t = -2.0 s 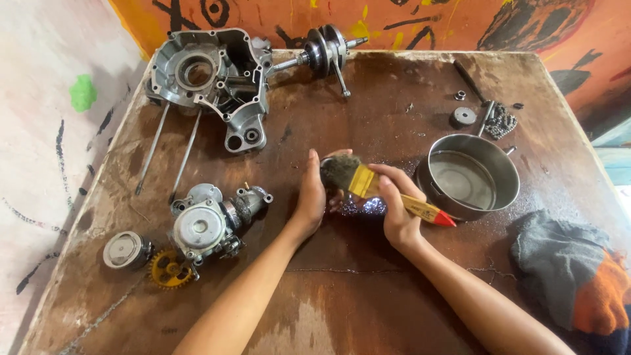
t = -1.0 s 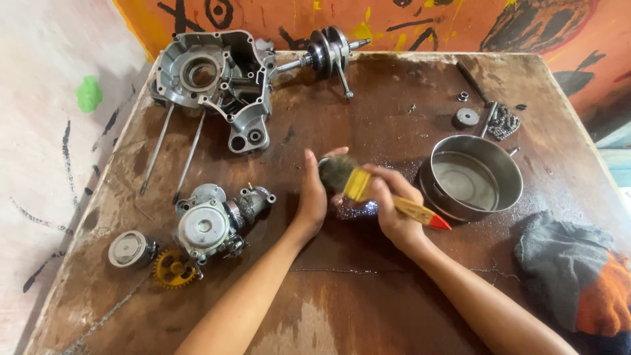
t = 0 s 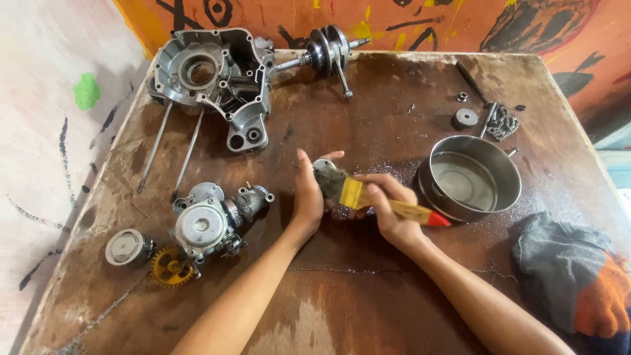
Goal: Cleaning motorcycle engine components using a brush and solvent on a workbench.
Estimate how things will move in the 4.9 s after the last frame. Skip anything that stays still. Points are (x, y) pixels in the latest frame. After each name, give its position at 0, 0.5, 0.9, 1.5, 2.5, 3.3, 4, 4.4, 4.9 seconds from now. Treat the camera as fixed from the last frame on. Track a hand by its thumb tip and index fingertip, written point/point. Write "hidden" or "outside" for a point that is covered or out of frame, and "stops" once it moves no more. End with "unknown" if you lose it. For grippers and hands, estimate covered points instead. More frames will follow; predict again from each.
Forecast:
left hand: (299, 151)/(344, 157) (302, 150)/(341, 157) (310, 154)/(341, 167) (317, 156)/(337, 151) (319, 154)/(341, 152) (311, 154)/(346, 153) (317, 153)/(346, 155) (326, 162)/(343, 155) (321, 160)/(342, 151)
right hand: (371, 188)/(359, 181) (373, 189)/(362, 183) (379, 182)/(371, 172) (373, 184)/(364, 177) (379, 183)/(368, 174) (382, 180)/(374, 172) (372, 197)/(365, 192) (384, 183)/(378, 175) (376, 190)/(370, 187)

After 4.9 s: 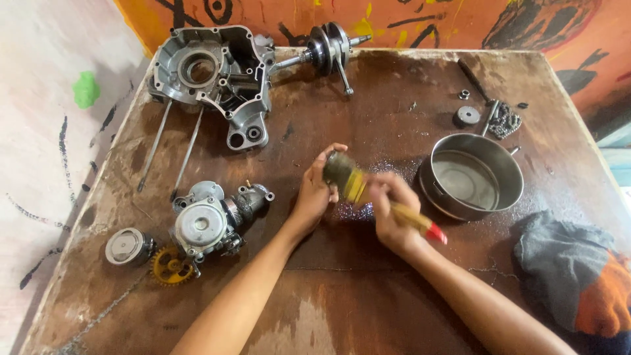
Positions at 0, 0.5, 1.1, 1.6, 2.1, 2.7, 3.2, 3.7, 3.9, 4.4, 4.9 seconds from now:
yellow paintbrush with red tip: (381, 200) (374, 207) (377, 197) (373, 202) (394, 184) (382, 193) (443, 160) (510, 135) (413, 152) (381, 182) (385, 185)
round black metal cap: (334, 166) (331, 167) (327, 162) (322, 165) (321, 153) (336, 168) (340, 175) (334, 173) stops
left hand: (322, 157)/(342, 148) (317, 153)/(345, 151) (320, 155)/(338, 136) (306, 151)/(339, 151) (331, 154)/(326, 144) (322, 151)/(349, 154) (331, 152)/(356, 163) (324, 150)/(351, 164) (314, 149)/(344, 165) (311, 149)/(337, 161) (316, 147)/(346, 160)
right hand: (376, 187)/(370, 185) (364, 197)/(360, 191) (367, 184)/(366, 174) (359, 192)/(358, 185) (388, 170)/(386, 163) (375, 179)/(378, 175) (424, 141)/(436, 151) (477, 129)/(483, 138) (404, 135)/(414, 147) (366, 171)/(373, 180) (368, 174)/(375, 185)

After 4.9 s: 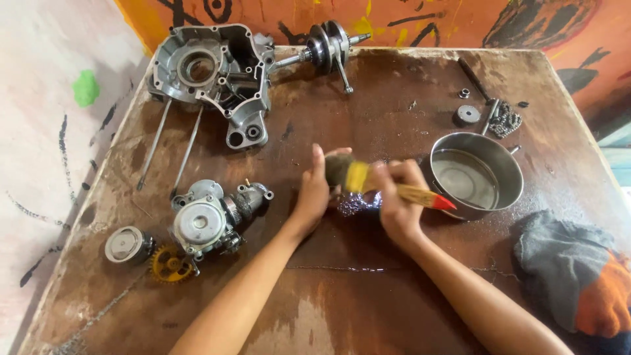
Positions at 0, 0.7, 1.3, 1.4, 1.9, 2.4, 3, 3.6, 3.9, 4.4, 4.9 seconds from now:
yellow paintbrush with red tip: (386, 185) (375, 196) (382, 193) (367, 206) (367, 203) (372, 199) (371, 202) (385, 185) (388, 183) (386, 188) (382, 186)
left hand: (316, 148)/(347, 161) (309, 148)/(348, 154) (311, 153)/(349, 157) (310, 151)/(348, 155) (307, 151)/(345, 151) (310, 152)/(346, 153) (308, 149)/(345, 150) (312, 152)/(345, 149) (323, 152)/(348, 151) (322, 159)/(340, 154) (318, 152)/(334, 135)
right hand: (369, 174)/(376, 186) (359, 187)/(370, 196) (375, 176)/(385, 186) (358, 188)/(371, 200) (360, 185)/(372, 196) (367, 178)/(378, 194) (355, 192)/(369, 200) (368, 175)/(375, 186) (381, 169)/(389, 182) stops

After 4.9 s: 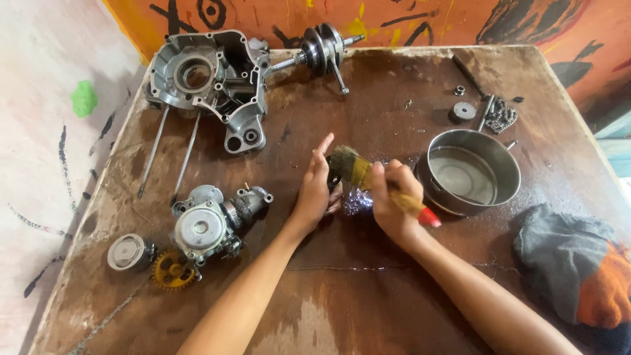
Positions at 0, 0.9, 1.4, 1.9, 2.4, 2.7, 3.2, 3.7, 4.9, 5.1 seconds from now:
yellow paintbrush with red tip: (381, 185) (376, 192) (382, 188) (381, 188) (393, 187) (382, 192) (385, 188) (385, 185) (380, 199) (376, 199)
left hand: (316, 153)/(332, 137) (307, 153)/(342, 153) (302, 155)/(332, 156) (314, 155)/(346, 153) (326, 155)/(345, 149) (313, 150)/(339, 162) (315, 156)/(349, 159) (306, 151)/(337, 184) (307, 153)/(338, 163) (308, 156)/(333, 164)
right hand: (375, 168)/(383, 183) (376, 173)/(382, 182) (372, 176)/(382, 188) (374, 173)/(384, 184) (383, 169)/(394, 182) (377, 175)/(387, 187) (380, 175)/(388, 184) (381, 173)/(386, 180) (367, 190)/(379, 199) (369, 185)/(381, 192)

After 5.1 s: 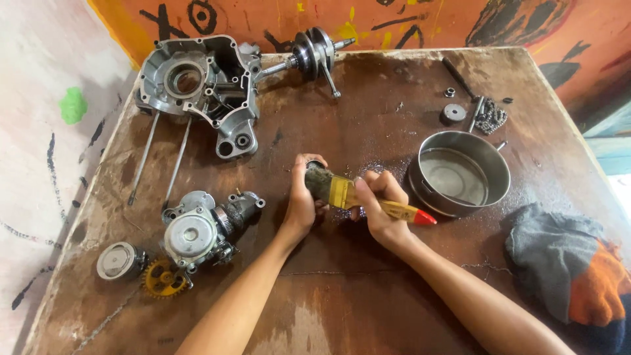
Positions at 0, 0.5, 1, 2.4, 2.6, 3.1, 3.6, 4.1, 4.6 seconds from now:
yellow paintbrush with red tip: (369, 199) (369, 197) (370, 201) (388, 182) (399, 179) (233, 146) (197, 175) (336, 137) (530, 84)
round black metal cap: (315, 175) (316, 178) (321, 175) (323, 174) (324, 172) (158, 162) (169, 209) (166, 207) (163, 206)
left hand: (299, 158)/(325, 166) (291, 156)/(327, 169) (305, 156)/(334, 164) (307, 158)/(332, 177) (295, 147)/(322, 151) (153, 155)/(148, 162) (145, 209)/(160, 211) (230, 147)/(230, 128) (435, 118)/(435, 111)
right hand: (361, 185)/(373, 192) (358, 181)/(369, 190) (362, 186)/(374, 195) (380, 165)/(389, 178) (387, 156)/(398, 174) (203, 141)/(222, 141) (167, 176)/(187, 174) (296, 124)/(324, 132) (526, 49)/(522, 67)

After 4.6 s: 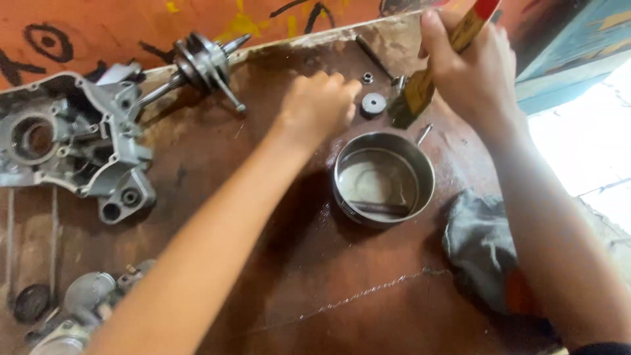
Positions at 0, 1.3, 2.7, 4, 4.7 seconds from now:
yellow paintbrush with red tip: (442, 61) (419, 151) (276, 267) (277, 257) (275, 251)
small silver gear: (373, 105) (256, 194) (209, 227) stops
left hand: (348, 109)/(347, 98) (225, 178)/(283, 174) (177, 220)/(218, 201) (175, 222)/(222, 204) (184, 223)/(224, 198)
right hand: (427, 15)/(428, 37) (431, 110)/(413, 127) (263, 249)/(280, 260) (263, 246)/(281, 251) (262, 245)/(278, 251)

